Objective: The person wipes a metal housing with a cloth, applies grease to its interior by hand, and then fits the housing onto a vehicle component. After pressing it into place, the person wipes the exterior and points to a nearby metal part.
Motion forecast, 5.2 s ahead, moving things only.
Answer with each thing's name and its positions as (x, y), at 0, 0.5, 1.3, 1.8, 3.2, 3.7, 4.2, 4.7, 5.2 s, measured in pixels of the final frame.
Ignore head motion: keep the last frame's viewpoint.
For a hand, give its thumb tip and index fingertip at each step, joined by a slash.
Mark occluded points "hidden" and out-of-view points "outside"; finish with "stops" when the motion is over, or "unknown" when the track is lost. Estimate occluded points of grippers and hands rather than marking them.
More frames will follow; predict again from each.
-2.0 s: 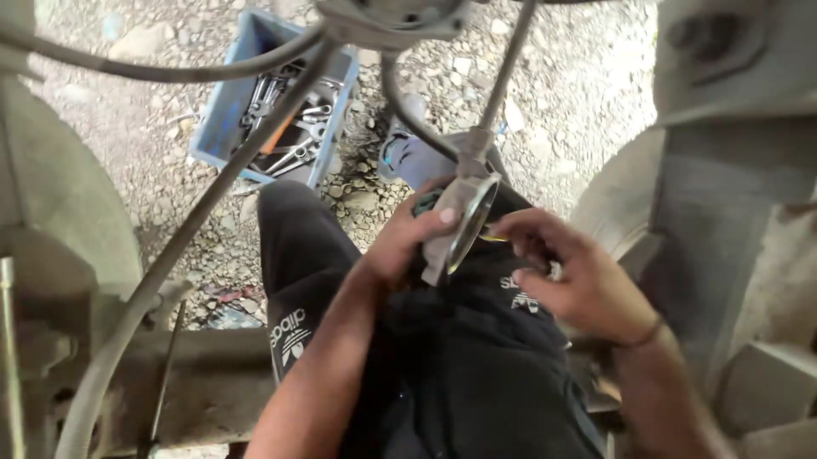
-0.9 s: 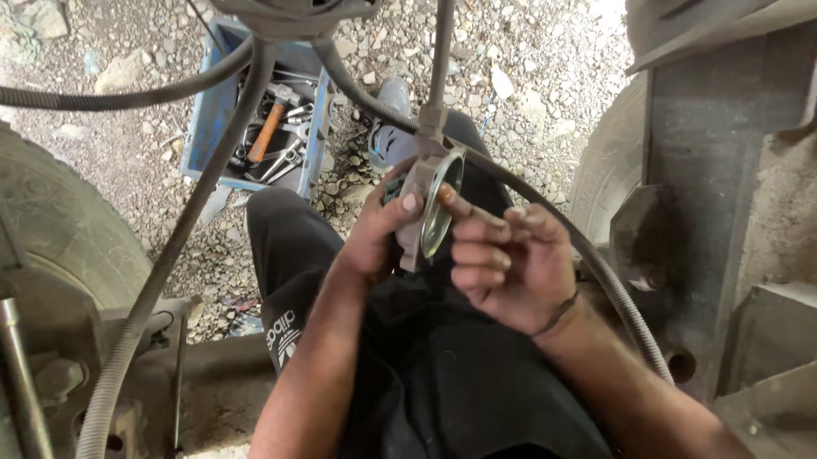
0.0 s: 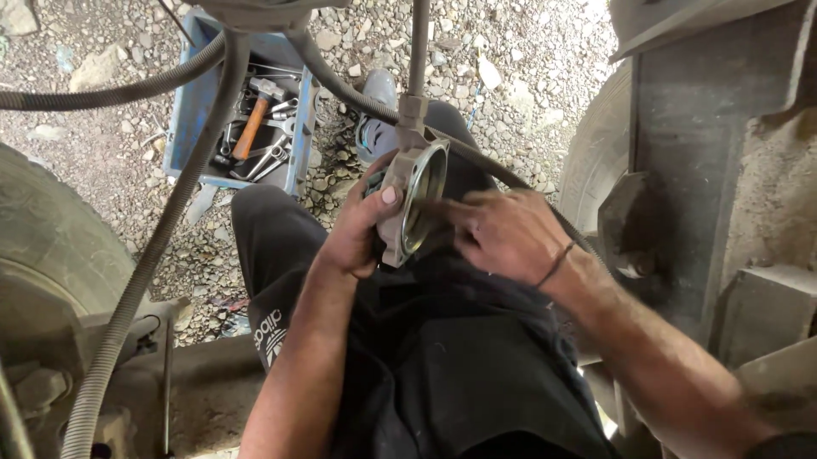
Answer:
round metal housing cover: (414, 201) (413, 197) (410, 196) (409, 196) (402, 191) (402, 192) (403, 192) (401, 191) (391, 189)
dark green cloth: (374, 186) (372, 184) (372, 181) (372, 180) (361, 179) (361, 177) (361, 178) (359, 178) (351, 176)
left hand: (389, 192)/(408, 151) (385, 190)/(403, 148) (385, 191)/(403, 149) (387, 193)/(402, 153) (376, 187)/(389, 145) (370, 183)/(384, 145) (370, 187)/(390, 146) (371, 187)/(386, 147) (367, 181)/(380, 141)
right hand: (460, 248)/(415, 213) (440, 269)/(404, 215) (420, 210)/(414, 186) (408, 210)/(407, 190) (445, 250)/(397, 207) (435, 261)/(389, 207) (443, 226)/(394, 189) (431, 273)/(386, 238) (443, 253)/(396, 214)

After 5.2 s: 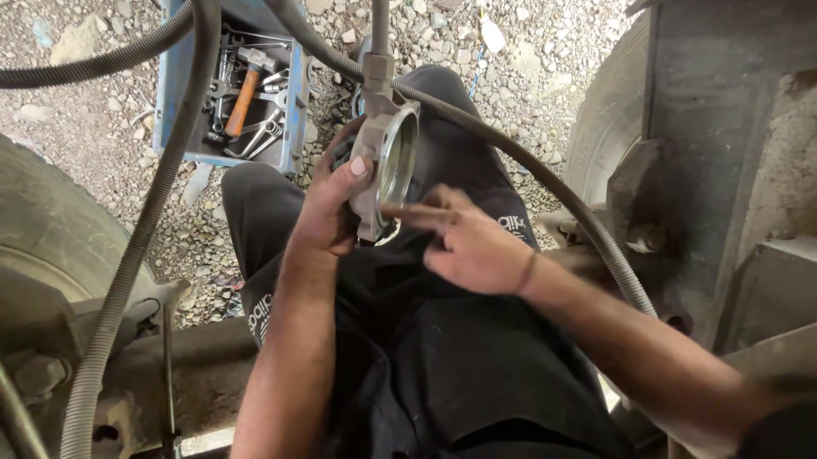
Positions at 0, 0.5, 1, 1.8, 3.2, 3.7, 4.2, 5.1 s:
dark green cloth: (342, 156) (348, 156) (349, 157) (347, 154) (335, 152) (335, 154) (341, 149) (342, 197)
right hand: (441, 237)/(391, 196) (465, 197)/(402, 173) (431, 270)/(380, 205) (410, 271)/(381, 223) (412, 238)/(382, 189) (422, 206)/(389, 150) (414, 274)/(371, 219) (455, 173)/(393, 180)

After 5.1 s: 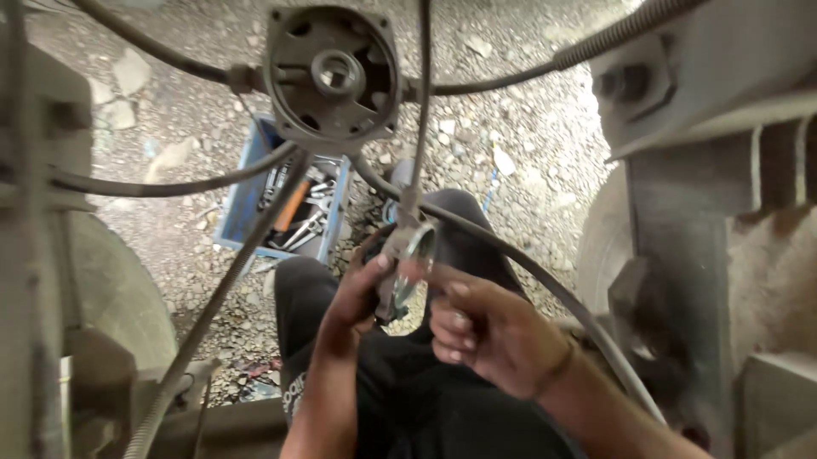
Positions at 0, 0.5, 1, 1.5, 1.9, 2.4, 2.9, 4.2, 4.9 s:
round metal housing cover: (406, 265) (395, 255) (373, 222) (373, 222) (373, 222) (373, 222) (373, 222) (286, 270) (240, 272)
dark green cloth: (380, 287) (375, 303) (358, 286) (345, 293) (335, 294) (316, 80) (359, 117) (286, 281) (338, 263)
left hand: (388, 258)/(402, 228) (353, 236)/(376, 227) (326, 244)/(328, 240) (331, 279)/(319, 252) (269, 297)/(289, 245) (299, 176)/(286, 150) (315, 174)/(314, 144) (328, 289)/(296, 258) (244, 248)/(223, 250)
right hand: (471, 276)/(421, 280) (458, 299)/(420, 298) (450, 301)/(414, 301) (407, 299)/(380, 270) (339, 326)/(328, 271) (311, 99)/(326, 51) (365, 180)/(334, 162) (277, 242)/(287, 235) (315, 242)/(315, 230)

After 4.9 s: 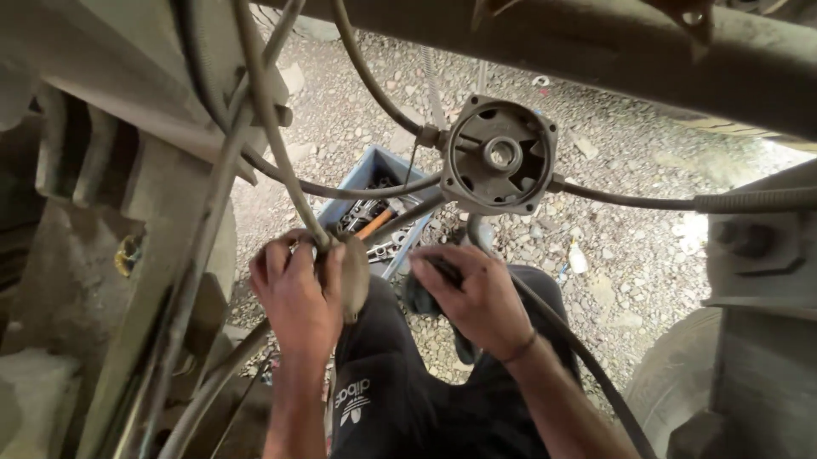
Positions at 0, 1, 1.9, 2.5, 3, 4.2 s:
round metal housing cover: (345, 275) (377, 188) (365, 183) stops
dark green cloth: (428, 293) (448, 336) (300, 345) (303, 458) outside hidden
left hand: (341, 252)/(321, 247) (374, 174)/(356, 173) (284, 337)/(300, 322) (277, 454)/(283, 439) outside unknown
right hand: (415, 268)/(413, 256) (434, 317)/(434, 309) (379, 397)/(352, 422) (323, 446)/(311, 438) (259, 416)/(251, 398) (294, 357)/(271, 296)

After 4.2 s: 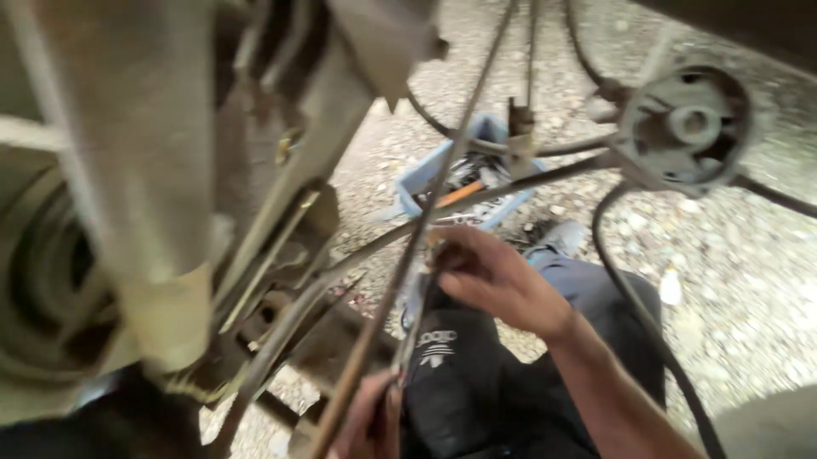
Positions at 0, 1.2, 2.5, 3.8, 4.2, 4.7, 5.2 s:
dark green cloth: hidden (508, 332) (521, 323) (478, 366) (506, 364) (514, 369) (522, 345)
black rubber O-ring: (415, 325) (534, 308) (560, 293) (492, 301) (530, 287) (558, 298) (713, 268)
right hand: (449, 286)/(432, 231) (566, 318)/(567, 301) (608, 314)/(604, 302) (714, 143)/(714, 155) (649, 296)/(637, 290) (653, 293)/(618, 281) (756, 250)/(749, 236)

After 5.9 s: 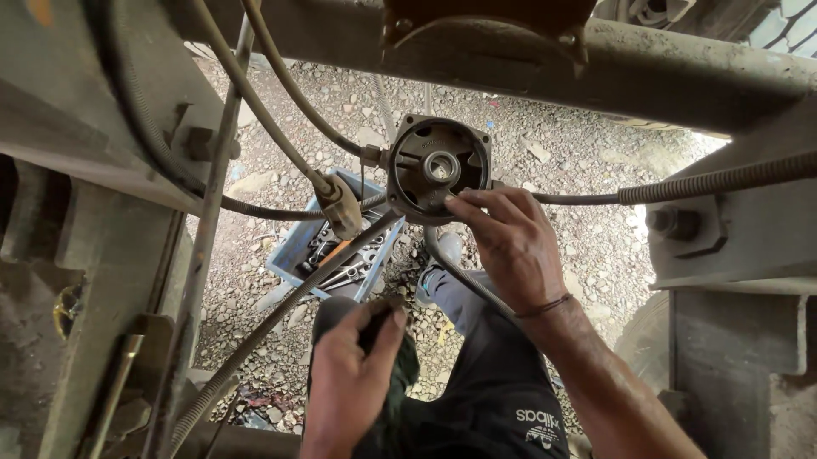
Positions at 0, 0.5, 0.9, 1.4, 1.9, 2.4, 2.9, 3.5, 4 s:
dark green cloth: (398, 357) (408, 273) (420, 267) (417, 271) (409, 266) (407, 268) (402, 266) stops
black rubber O-ring: (440, 170) (437, 168) (436, 168) (437, 171) (426, 167) (430, 166) (414, 173) (409, 168) (436, 165)
left hand: (401, 317)/(399, 304) (412, 199)/(376, 186) (413, 201)/(408, 193) (415, 203)/(406, 189) (407, 201)/(397, 191) (401, 200)/(400, 192) (371, 199)/(395, 216) (369, 199)/(394, 203) (377, 204)/(389, 195)
right hand: (467, 219)/(451, 204) (484, 224)/(467, 202) (512, 211)/(486, 157) (492, 166)/(432, 132) (464, 146)/(430, 128) (499, 213)/(455, 213) (457, 148)/(399, 139) (420, 157)/(445, 108) (447, 243)/(434, 207)

